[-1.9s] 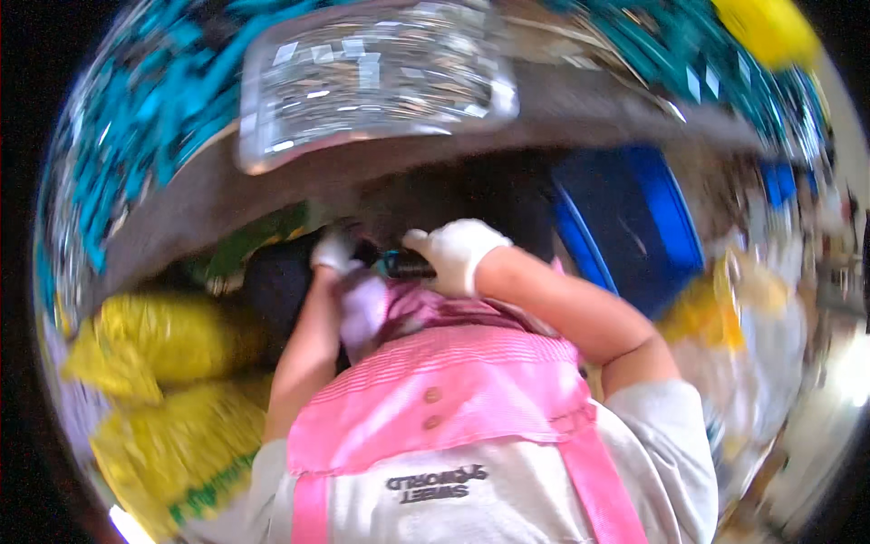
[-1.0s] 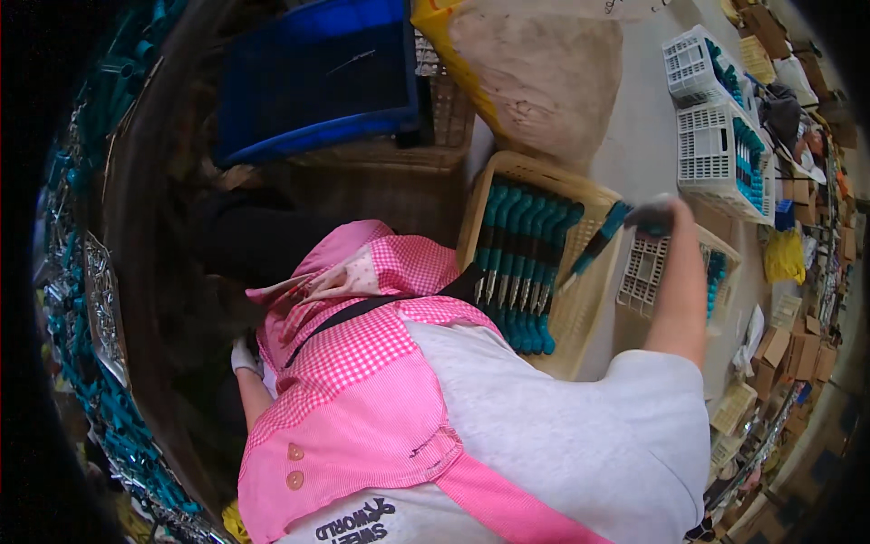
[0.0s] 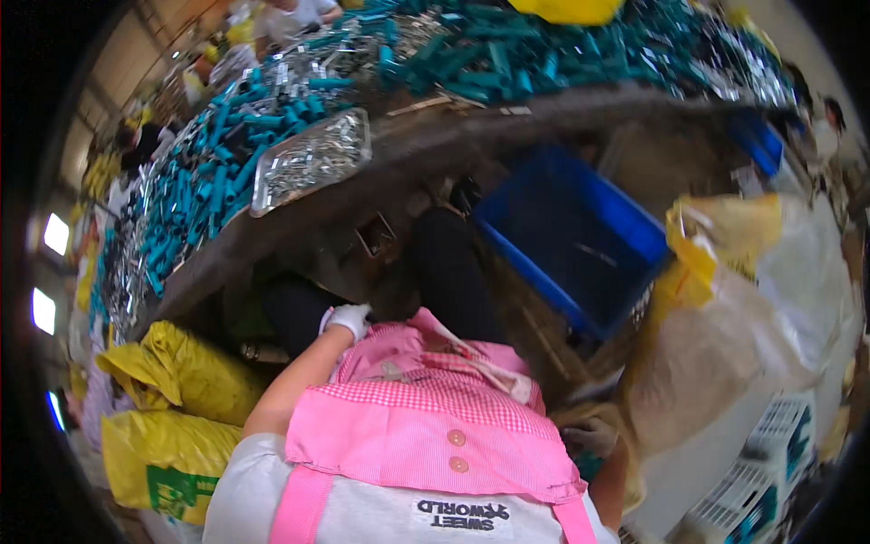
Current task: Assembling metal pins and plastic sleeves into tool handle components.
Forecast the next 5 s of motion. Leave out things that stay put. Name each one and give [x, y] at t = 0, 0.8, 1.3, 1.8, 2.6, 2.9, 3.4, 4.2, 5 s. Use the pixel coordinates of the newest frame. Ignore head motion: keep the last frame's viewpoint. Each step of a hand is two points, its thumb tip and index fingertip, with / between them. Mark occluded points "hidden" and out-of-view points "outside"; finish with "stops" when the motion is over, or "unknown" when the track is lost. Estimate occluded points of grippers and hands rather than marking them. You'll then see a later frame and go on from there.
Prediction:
slotted silver metal tube: hidden hidden hidden [331, 203] [357, 238] [363, 243] [414, 273] [404, 281] [417, 263]
short thin metal pin: hidden hidden hidden [351, 190] [381, 224] hidden hidden hidden hidden
left hand: [370, 324]/[371, 313] [377, 321]/[378, 315] [370, 306]/[373, 300] [314, 202]/[322, 191] [333, 233]/[346, 225] [355, 231]/[364, 223] [405, 258]/[419, 261] [410, 266]/[415, 269] [415, 254]/[423, 251]
right hand: [565, 432]/[558, 432] [420, 88]/[420, 82] [425, 83]/[428, 80] [344, 198]/[346, 189] [380, 231]/[384, 205] [384, 266]/[391, 282] [474, 238]/[471, 235] [628, 266]/[633, 272] [533, 193]/[529, 188]

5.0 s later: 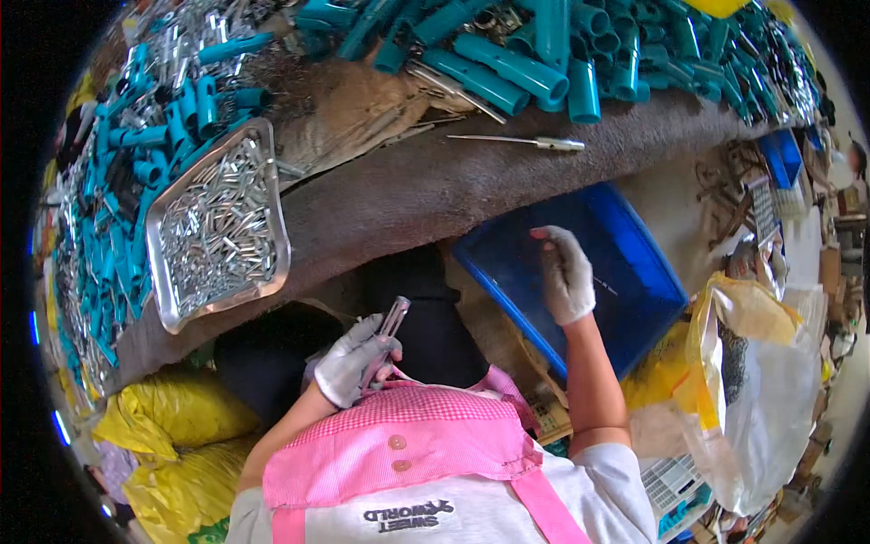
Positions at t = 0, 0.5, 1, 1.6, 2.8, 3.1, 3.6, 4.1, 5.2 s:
slotted silver metal tube: [385, 336] [375, 341] [378, 341] [386, 322] [358, 181] [352, 185] stops
short thin metal pin: hidden hidden hidden hidden hidden [415, 207] [409, 244] [390, 252] hidden
left hand: [382, 337]/[391, 323] [371, 338]/[384, 318] [376, 343]/[384, 316] [391, 336]/[403, 293] [384, 191]/[381, 144] [405, 220]/[401, 184] [404, 248]/[425, 231] [410, 269]/[427, 240] [425, 185]/[428, 167]
right hand: [546, 246]/[541, 234] [576, 157]/[581, 145] [595, 172]/[590, 161] [419, 130]/[410, 120] [479, 119]/[478, 98] [430, 192]/[432, 176] [470, 134]/[464, 117] [419, 101]/[408, 89] [602, 117]/[592, 100]

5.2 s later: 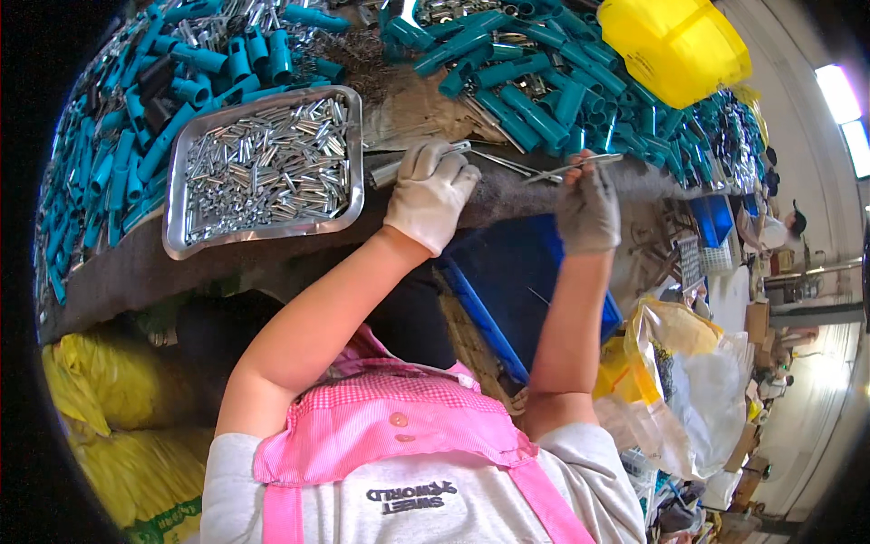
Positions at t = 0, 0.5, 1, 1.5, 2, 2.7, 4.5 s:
thin metal rod with cylindrical head: [517, 166] [517, 166] [517, 166] [519, 166] [538, 171] [560, 208] [484, 237]
short thin metal pin: hidden [508, 162] [508, 162] [508, 162] [508, 162] [508, 162] [423, 228]
slim metal rod: [574, 167] [574, 222] [572, 269] [569, 308] stops
left hand: [466, 185]/[470, 173] [458, 183]/[471, 171] [461, 185]/[475, 172] [454, 197]/[467, 189] [454, 201]/[468, 190] [455, 200]/[468, 190] [453, 263]/[468, 246]
right hand: [591, 166]/[585, 155] [588, 284]/[585, 280] [551, 310]/[551, 306] [557, 191]/[560, 178] [555, 186]/[560, 176] [574, 232]/[554, 225] [508, 220]/[508, 210]

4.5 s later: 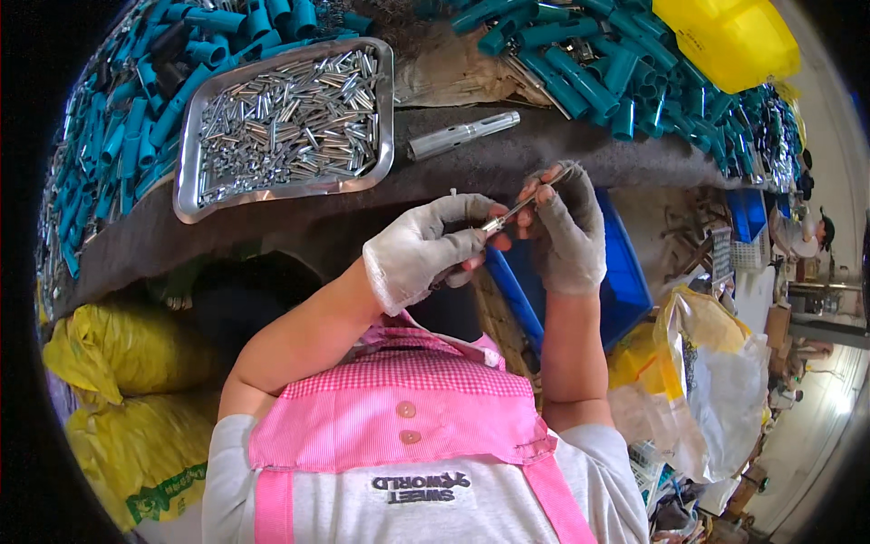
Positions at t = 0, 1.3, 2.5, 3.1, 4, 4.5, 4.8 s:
thin metal rod with cylindrical head: [519, 207] [447, 214] [432, 237] [461, 239] [460, 238] [475, 251] [435, 255]
short thin metal pin: [453, 194] [390, 225] hidden hidden [417, 244] [426, 256] [389, 270]
left hand: [484, 234]/[501, 216] [421, 263]/[439, 245] [431, 259]/[433, 251] [437, 262]/[447, 258] [438, 270]/[447, 264] [446, 277]/[457, 277] [412, 291]/[427, 288]
right hand: [548, 191]/[547, 179] [536, 123]/[535, 112] [516, 293]/[506, 280] [493, 266]/[489, 258] [485, 249]/[483, 246] [497, 271]/[495, 259] [467, 286]/[460, 279]

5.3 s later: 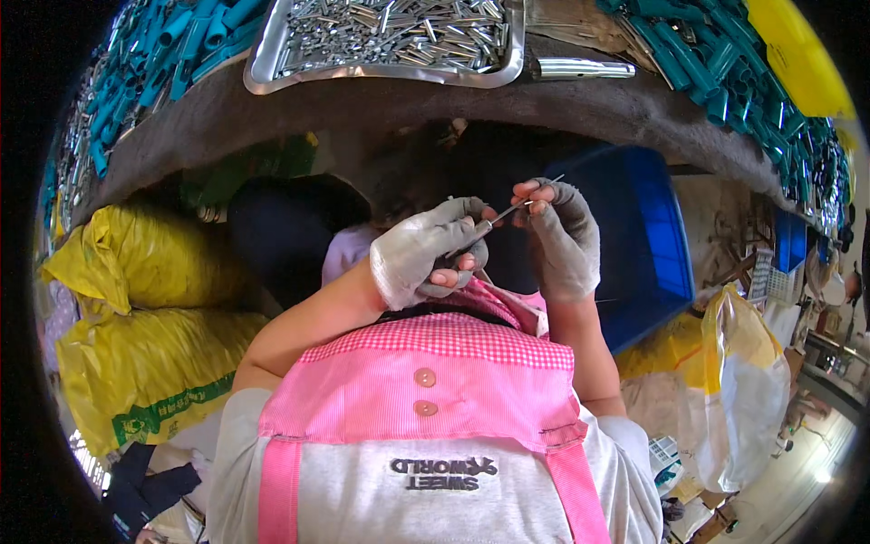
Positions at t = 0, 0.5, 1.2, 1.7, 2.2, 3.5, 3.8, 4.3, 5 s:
slotted silver metal tube: [585, 68] [585, 68] [585, 68] [585, 68] [585, 68] [585, 68] [585, 68] [585, 68] [522, 176]
thin metal rod with cylindrical head: [517, 205] [510, 208] [499, 193] [501, 181] [539, 189] [616, 198] [609, 198] [618, 202] [631, 203]
short thin metal pin: hidden hidden hidden [427, 188] [469, 184] [531, 163] [529, 170] [544, 156] [474, 171]
left hand: [478, 226]/[494, 227] [468, 224]/[486, 222] [464, 218]/[480, 220] [463, 213]/[480, 212] [496, 214]/[515, 211] [562, 215]/[568, 199] [561, 202]/[567, 199] [580, 202]/[582, 190] [522, 153]/[535, 149]
right hand: [540, 209]/[536, 197] [523, 200]/[518, 189] [486, 229]/[484, 221] [484, 224]/[486, 216] [507, 222]/[490, 202] [600, 209]/[583, 190] [602, 204]/[576, 192] [595, 217]/[577, 202] [652, 227]/[645, 213]

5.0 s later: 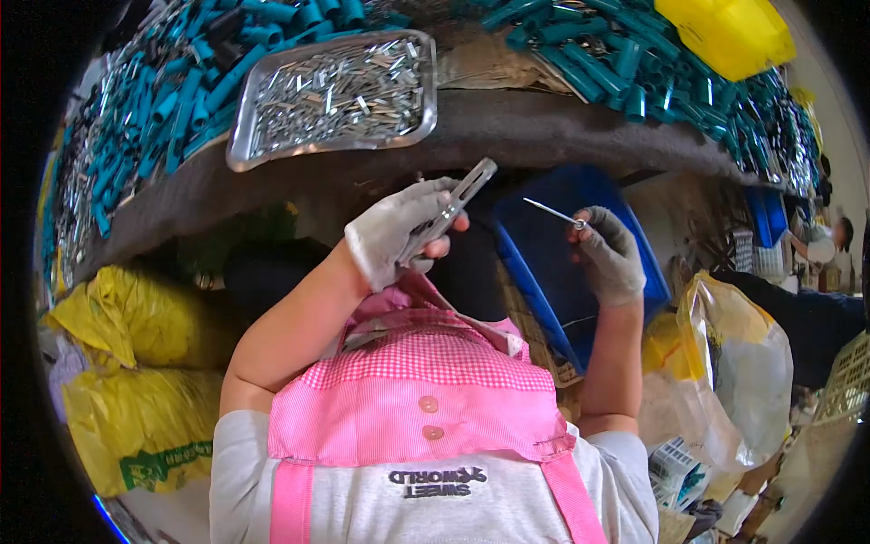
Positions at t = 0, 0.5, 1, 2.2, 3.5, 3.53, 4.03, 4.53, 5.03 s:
slotted silver metal tube: [449, 211] [403, 264] [406, 273] [397, 292] [301, 239] [300, 236] [308, 213] [311, 218] [304, 204]
thin metal rod with cylindrical head: [560, 215] [481, 229] [456, 245] hidden hidden hidden hidden hidden hidden
short thin metal pin: [413, 215] [376, 232] [382, 242] hidden hidden hidden hidden hidden hidden
left hand: [445, 192]/[462, 187] [398, 265]/[415, 253] [400, 276]/[424, 261] [391, 275]/[408, 268] [286, 235]/[299, 217] [285, 235]/[297, 216] [285, 206]/[306, 194] [296, 226]/[304, 214] [287, 211]/[301, 203]
right hand: [584, 231]/[577, 221] [499, 234]/[491, 221] [461, 261]/[452, 246] [424, 260]/[423, 252] outside outside [403, 33]/[399, 28] [312, 159]/[318, 159] [371, 13]/outside

